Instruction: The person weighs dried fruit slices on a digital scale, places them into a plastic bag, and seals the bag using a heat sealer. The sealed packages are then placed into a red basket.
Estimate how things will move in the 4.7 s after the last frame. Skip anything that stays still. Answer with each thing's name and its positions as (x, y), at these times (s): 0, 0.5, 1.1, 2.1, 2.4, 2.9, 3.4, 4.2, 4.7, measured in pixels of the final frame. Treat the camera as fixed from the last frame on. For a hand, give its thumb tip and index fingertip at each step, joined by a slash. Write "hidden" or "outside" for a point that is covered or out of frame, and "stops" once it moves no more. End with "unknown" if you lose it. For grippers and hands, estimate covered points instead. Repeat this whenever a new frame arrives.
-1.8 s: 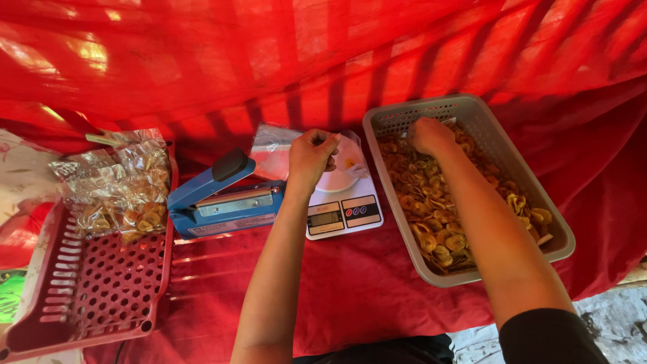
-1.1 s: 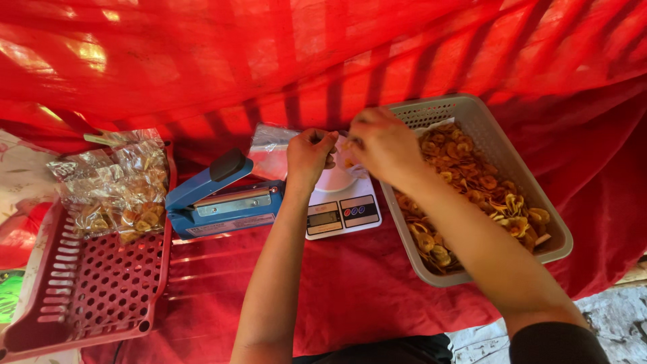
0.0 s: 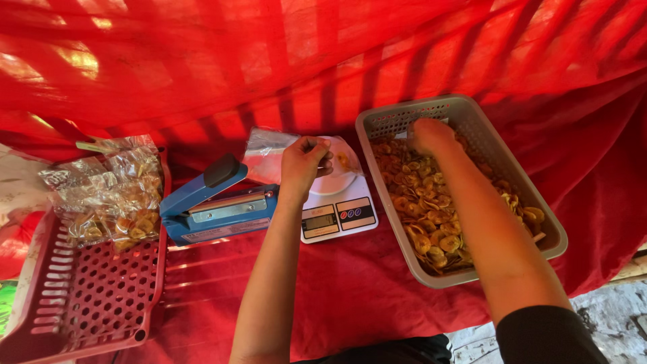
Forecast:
clear plastic bag with fruit slices: (341, 159) (340, 159) (338, 160) (337, 159) (337, 157) (334, 159) (328, 153) (327, 162) (331, 162)
dried banana slice: hidden hidden hidden (406, 139) (390, 128) (340, 150) hidden hidden hidden
left hand: (326, 141)/(326, 147) (326, 136)/(326, 144) (326, 137)/(325, 146) (327, 141)/(326, 147) (326, 139)/(324, 147) (325, 140)/(328, 144) (314, 141)/(313, 140) (315, 139)/(315, 143) (319, 149)/(319, 149)
right hand: (414, 144)/(415, 139) (351, 136)/(355, 131) (337, 145)/(336, 138) (414, 138)/(416, 132) (402, 128)/(400, 131) (346, 153)/(349, 142) (339, 148)/(331, 140) (371, 118)/(375, 113) (387, 150)/(394, 146)

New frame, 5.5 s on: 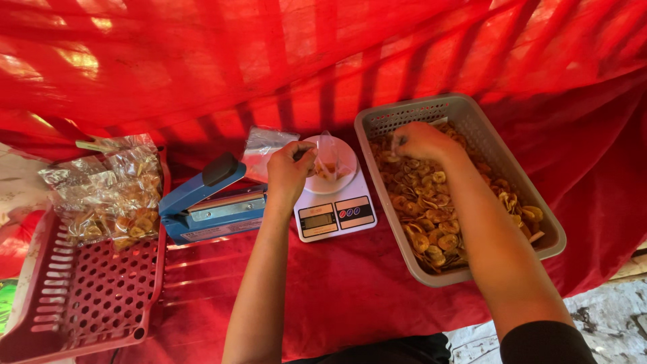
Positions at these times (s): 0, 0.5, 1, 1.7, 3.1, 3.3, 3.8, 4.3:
dried banana slice: (390, 156) (350, 128) hidden hidden hidden hidden hidden hidden
right hand: (397, 153)/(398, 151) (362, 133)/(362, 125) (334, 154)/(336, 145) (401, 154)/(400, 151) (398, 134)/(401, 129) (392, 163)/(394, 148) (384, 143)/(393, 137) (341, 142)/(336, 136)

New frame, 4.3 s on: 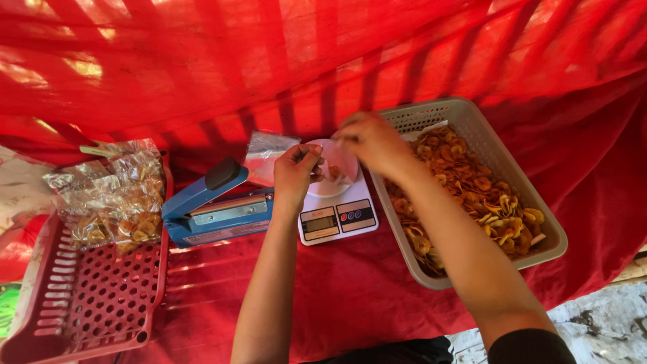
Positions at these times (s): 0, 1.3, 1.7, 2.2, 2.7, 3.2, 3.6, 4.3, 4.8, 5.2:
dried banana slice: hidden (386, 143) (327, 158) hidden hidden hidden hidden hidden hidden hidden
dried banana slice: hidden hidden hidden hidden hidden (388, 149) (380, 139) (336, 168) hidden hidden
right hand: (343, 144)/(338, 138) (391, 148)/(394, 144) (340, 166)/(344, 157) (329, 169)/(334, 161) (396, 158)/(393, 155) (395, 146)/(394, 143) (384, 141)/(385, 137) (341, 159)/(350, 150) (339, 157)/(336, 154) (392, 137)/(386, 135)

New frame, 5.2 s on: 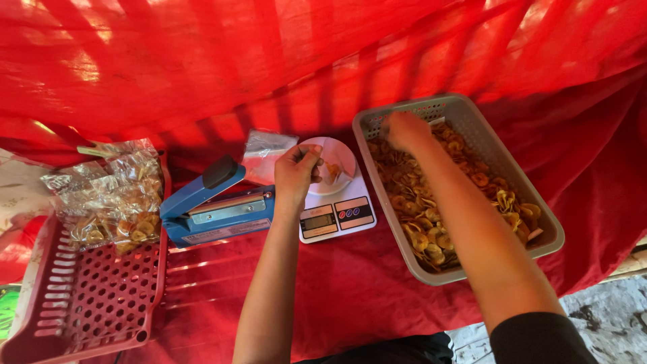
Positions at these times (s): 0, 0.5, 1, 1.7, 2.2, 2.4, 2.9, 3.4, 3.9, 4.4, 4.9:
dried banana slice: hidden (391, 136) (327, 167) hidden hidden hidden hidden hidden hidden hidden hidden
dried banana slice: hidden hidden hidden hidden hidden (403, 142) (318, 164) hidden hidden hidden hidden
right hand: (390, 136)/(384, 134) (393, 137)/(397, 134) (333, 171)/(333, 162) (401, 119)/(403, 115) (422, 140)/(421, 135) (406, 139)/(405, 139) (327, 167)/(325, 160) (331, 160)/(332, 153) (391, 132)/(396, 125) (420, 132)/(420, 131) (341, 155)/(347, 148)

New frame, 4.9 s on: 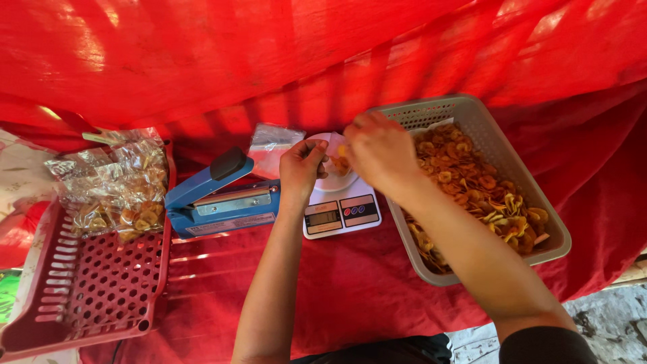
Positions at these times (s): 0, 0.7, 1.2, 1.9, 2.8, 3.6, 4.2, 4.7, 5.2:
clear plastic bag with fruit slices: (336, 164) (337, 164) (338, 164) (340, 164) (328, 157) (323, 140) (328, 155) stops
left hand: (323, 142)/(326, 146) (327, 145)/(331, 147) (326, 145)/(329, 147) (326, 145)/(330, 148) (308, 135)/(311, 139) (307, 111)/(309, 115) (321, 161)/(313, 155) (314, 158)/(306, 150) (313, 172)/(309, 163)
right hand: (348, 151)/(355, 144) (414, 134)/(417, 130) (401, 145)/(406, 138) (411, 143)/(414, 143) (343, 168)/(347, 157) (348, 122)/(351, 119) (354, 169)/(344, 162) (391, 134)/(395, 130) (408, 151)/(408, 149)

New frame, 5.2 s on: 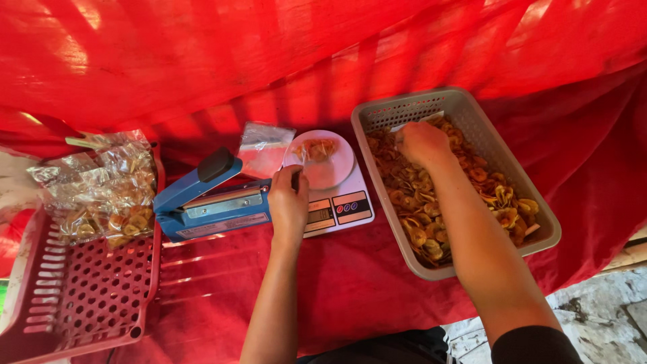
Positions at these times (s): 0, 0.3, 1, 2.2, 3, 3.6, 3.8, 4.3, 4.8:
clear plastic bag with fruit slices: (315, 157) (317, 157) (307, 160) (318, 163) (317, 162) (317, 163) (319, 162) (304, 163) (318, 162)
dried banana slice: hidden hidden hidden hidden hidden (387, 135) (349, 154) hidden hidden
left hand: (303, 173)/(298, 164) (315, 182)/(298, 162) (310, 171)/(306, 167) (314, 175)/(311, 172) (312, 176)/(310, 172) stops
right hand: (399, 148)/(399, 146) (404, 148)/(405, 146) (322, 181)/(323, 172) (388, 155)/(382, 142) (395, 153)/(391, 145) (388, 134)/(393, 130) (355, 156)/(360, 150) (310, 165)/(308, 153) (402, 122)/(408, 120)

